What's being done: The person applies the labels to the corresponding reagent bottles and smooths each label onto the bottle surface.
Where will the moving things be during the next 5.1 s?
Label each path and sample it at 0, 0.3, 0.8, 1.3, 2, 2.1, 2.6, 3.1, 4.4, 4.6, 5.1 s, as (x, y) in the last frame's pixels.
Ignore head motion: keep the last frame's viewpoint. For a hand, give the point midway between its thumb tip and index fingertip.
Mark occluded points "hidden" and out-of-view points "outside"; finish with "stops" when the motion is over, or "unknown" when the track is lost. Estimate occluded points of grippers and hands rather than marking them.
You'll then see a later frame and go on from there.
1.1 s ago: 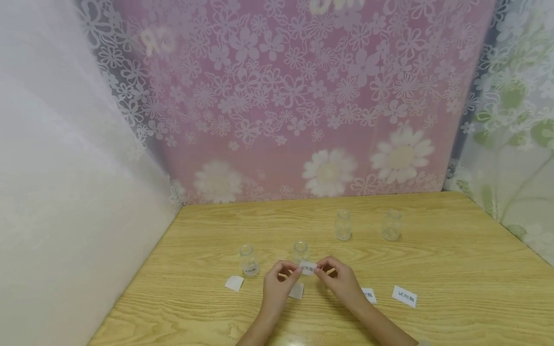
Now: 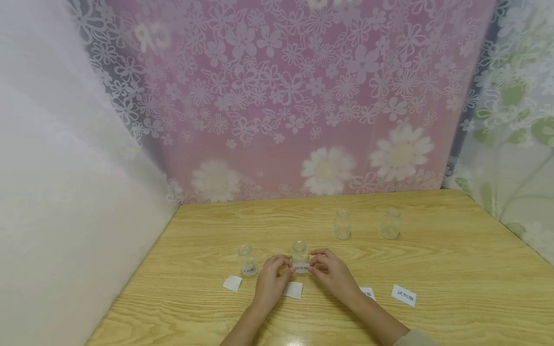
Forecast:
left hand: (300, 267) (301, 267) (299, 265) (299, 255) stops

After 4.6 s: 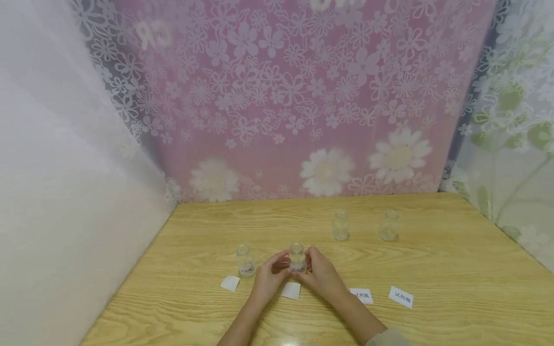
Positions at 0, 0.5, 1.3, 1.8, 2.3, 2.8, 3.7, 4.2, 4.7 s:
small clear glass bottle: (340, 226) (340, 226) (340, 226) (340, 226) (340, 226) (340, 226) (340, 226) (341, 228) (346, 237)
left hand: (296, 259) (296, 259) (296, 258) (297, 260) (296, 261) (290, 253) (343, 223) (344, 226) (346, 233)
right hand: (303, 267) (304, 265) (310, 262) (310, 265) (310, 266) (320, 257) (357, 223) (354, 225) (357, 232)

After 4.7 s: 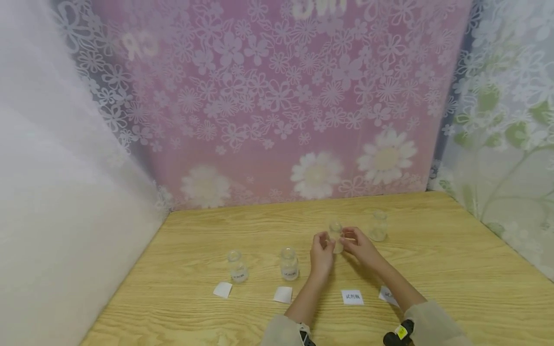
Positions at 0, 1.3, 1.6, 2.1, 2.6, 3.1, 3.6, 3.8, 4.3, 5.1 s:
small clear glass bottle: (336, 238) (345, 259) stops
left hand: (335, 235) (345, 254) (347, 256) (344, 268) (353, 295) (353, 294) (354, 295) (354, 296) (354, 293) (352, 283)
right hand: (347, 233) (354, 253) (356, 256) (364, 263) (361, 296) (361, 297) (361, 297) (361, 297) (359, 291) (361, 278)

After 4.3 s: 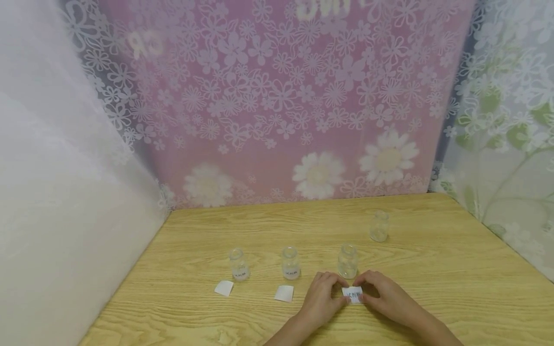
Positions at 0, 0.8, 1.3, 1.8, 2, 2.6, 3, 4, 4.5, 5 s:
white printed label: (352, 294) (355, 287) (351, 284) (352, 286) (352, 285) (354, 279) (356, 272) (358, 267) (358, 270) (354, 274)
white label backing paper: hidden hidden hidden hidden (349, 284) (344, 281) (337, 274) (352, 299) stops
left hand: (355, 293) (354, 283) (355, 284) (353, 282) (350, 280) (340, 276) (334, 272) (346, 291) (346, 284) (363, 284)
right hand: (361, 290) (363, 277) (357, 285) (359, 280) (361, 278) (365, 272) (369, 267) (373, 264) (371, 266) (365, 271)

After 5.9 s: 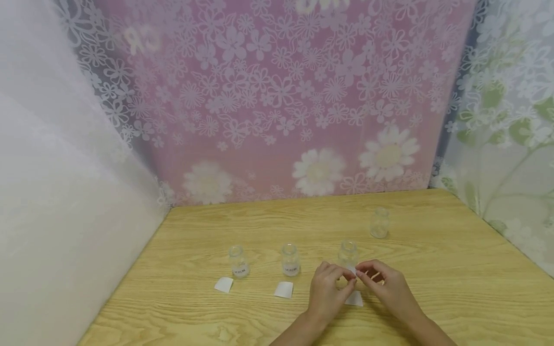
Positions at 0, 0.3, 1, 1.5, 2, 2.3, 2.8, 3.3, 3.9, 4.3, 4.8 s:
left hand: (359, 277) (355, 270) (351, 269) (351, 268) (350, 268) (348, 268) (349, 266) (347, 264) (348, 255) stops
right hand: (362, 271) (367, 264) (367, 267) (367, 268) (365, 269) (363, 269) (363, 266) (364, 267) (353, 258) (356, 260) (360, 260)

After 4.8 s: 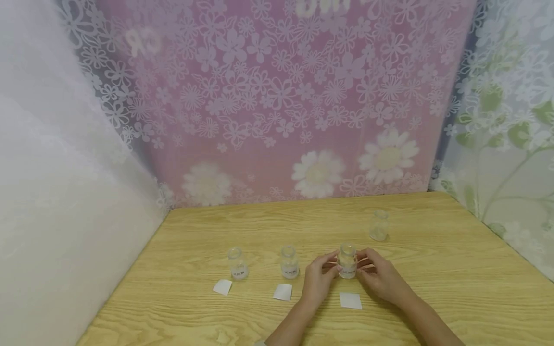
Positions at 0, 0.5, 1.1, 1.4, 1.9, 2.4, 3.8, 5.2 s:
left hand: (346, 258) (346, 259) (346, 261) (346, 260) (345, 261) (344, 259) (342, 259) (383, 227)
right hand: (359, 263) (356, 266) (359, 266) (354, 270) (355, 269) (361, 267) (361, 259) (392, 223)

